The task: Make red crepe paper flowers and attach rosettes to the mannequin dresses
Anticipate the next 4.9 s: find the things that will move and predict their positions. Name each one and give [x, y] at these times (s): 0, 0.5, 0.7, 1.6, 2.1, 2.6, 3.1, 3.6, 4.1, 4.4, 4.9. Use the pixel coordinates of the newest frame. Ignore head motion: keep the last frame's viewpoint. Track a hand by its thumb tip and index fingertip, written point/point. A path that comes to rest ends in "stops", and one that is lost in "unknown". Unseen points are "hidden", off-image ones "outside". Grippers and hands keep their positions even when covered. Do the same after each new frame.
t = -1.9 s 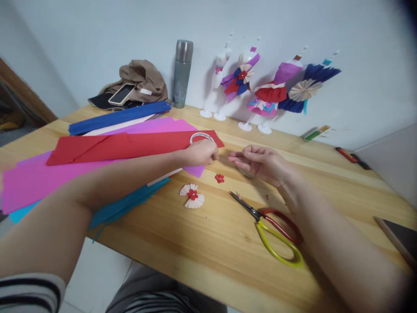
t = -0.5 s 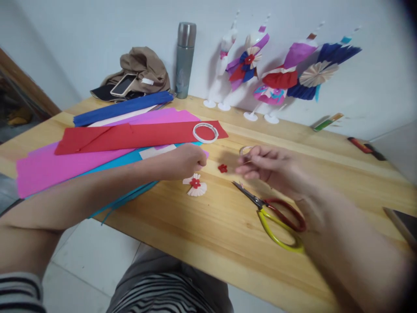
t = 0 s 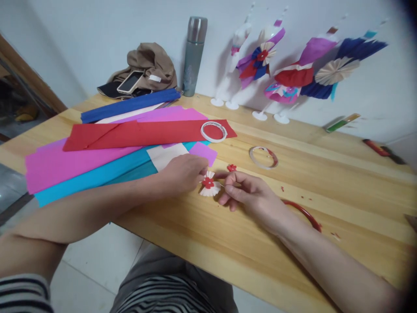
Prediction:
cream pleated rosette with red flower center: [208, 183] [211, 188] [214, 181] [217, 180] [216, 180] [226, 166] [220, 179] [219, 177] [220, 173] [219, 178] [218, 184]
small strip of double-sided tape: [221, 184] [221, 187] [224, 183] [225, 181] [228, 181] [239, 172] [239, 175] [232, 180] [233, 178] [237, 176] [227, 186]
left hand: [199, 176]/[199, 178] [219, 172]/[208, 180] [220, 186]/[213, 184] [220, 186]/[216, 184] [218, 181]/[213, 183] [227, 182]/[220, 177] [213, 184]/[210, 181] [224, 175]/[214, 174] [227, 177]/[220, 179] [224, 181]/[215, 182] [211, 185]/[218, 186]
right hand: [219, 186]/[228, 192] [221, 186]/[227, 190] [224, 182]/[230, 187] [226, 182]/[230, 188] [229, 181]/[232, 187] [239, 172]/[243, 176] [239, 176]/[243, 183] [234, 180]/[236, 184] [233, 180]/[237, 184] [236, 178]/[239, 184] [226, 188]/[236, 196]

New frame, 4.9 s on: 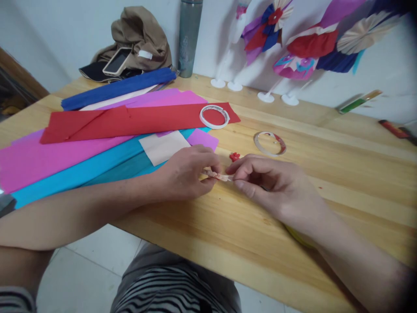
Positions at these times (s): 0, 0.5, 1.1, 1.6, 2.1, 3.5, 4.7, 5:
cream pleated rosette with red flower center: [218, 176] [218, 176] [219, 178] [219, 183] [221, 198] [220, 205] stops
small strip of double-sided tape: [230, 178] [229, 178] [229, 181] [239, 176] [230, 195] [229, 191] [226, 189] [226, 188]
left hand: [211, 177]/[219, 178] [211, 176]/[217, 177] [211, 178]/[218, 179] [219, 188]/[217, 187] [221, 204]/[222, 204] [220, 212]/[218, 210] stops
right hand: [228, 180]/[240, 189] [227, 181]/[235, 186] [225, 186]/[236, 189] [237, 176]/[243, 181] [239, 186]/[232, 180] [234, 191]/[232, 199] [221, 191]/[235, 198] [223, 190]/[232, 196]

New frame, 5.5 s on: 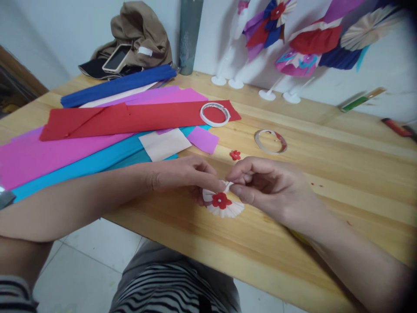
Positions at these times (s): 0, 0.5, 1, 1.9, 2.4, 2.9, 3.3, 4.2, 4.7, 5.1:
cream pleated rosette with red flower center: [221, 201] [220, 199] [219, 200] [218, 210] [221, 199] [222, 200] [222, 201] [219, 206] [218, 209] [217, 204]
left hand: [228, 193]/[217, 205] [234, 175]/[210, 187] [227, 193]/[218, 192] [223, 201]/[222, 204] [226, 190]/[222, 192] [227, 189]/[222, 192] [228, 191]/[223, 192] [227, 199]/[225, 199] [225, 200]/[222, 200] [224, 196]/[222, 198]
right hand: [226, 189]/[231, 186] [228, 187]/[232, 186] [226, 186]/[235, 186] [227, 199]/[238, 194] [236, 200]/[240, 195] [231, 195]/[242, 197] [230, 189]/[242, 198] [221, 196]/[239, 191] [226, 195]/[239, 193] [230, 188]/[241, 188]

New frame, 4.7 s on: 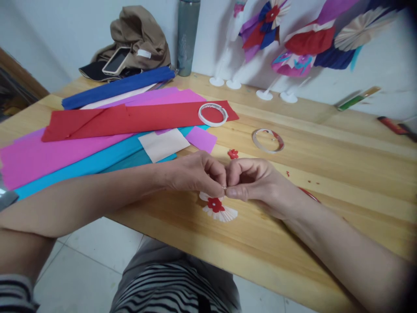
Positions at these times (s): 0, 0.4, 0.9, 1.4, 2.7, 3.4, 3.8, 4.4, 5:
cream pleated rosette with red flower center: [216, 205] [214, 201] [215, 196] [218, 197] [223, 196] [221, 194] stops
left hand: [222, 197]/[220, 197] [221, 193]/[219, 195] [220, 188]/[217, 188] [225, 188]/[220, 191] [227, 188]/[223, 191] [226, 186]/[222, 189] [223, 181]/[220, 185] [223, 181]/[220, 185] [225, 184]/[219, 187]
right hand: [223, 192]/[236, 190] [226, 185]/[238, 185] [235, 208]/[238, 203] [232, 207]/[232, 206] [226, 181]/[233, 184] [225, 183]/[232, 184] [226, 182]/[235, 185] [224, 180]/[234, 185] [225, 183]/[237, 188]

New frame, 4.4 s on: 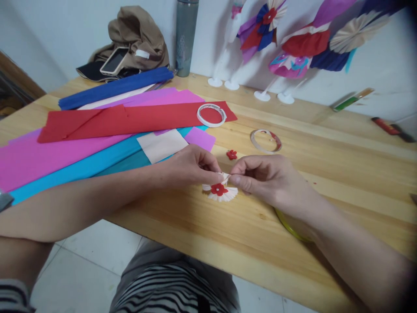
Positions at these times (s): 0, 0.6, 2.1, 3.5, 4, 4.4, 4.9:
right hand: [223, 181]/[233, 185] [224, 184]/[235, 189] [224, 186]/[239, 191] [231, 186]/[234, 193] [231, 190]/[241, 197] [227, 182]/[234, 188] [228, 190]/[232, 199]

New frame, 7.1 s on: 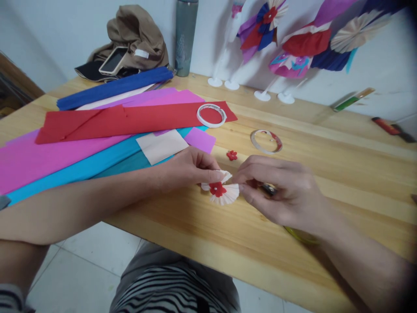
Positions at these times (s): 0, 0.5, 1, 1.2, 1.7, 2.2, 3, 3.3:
cream pleated rosette with red flower center: [218, 190] [221, 194] [220, 195] stops
left hand: [231, 178]/[219, 190] [232, 182]/[223, 194] [231, 185]/[221, 193] [232, 185]/[221, 195] [230, 199]/[221, 197] [230, 199]/[217, 197] [233, 191]/[215, 196] [233, 192]/[216, 195]

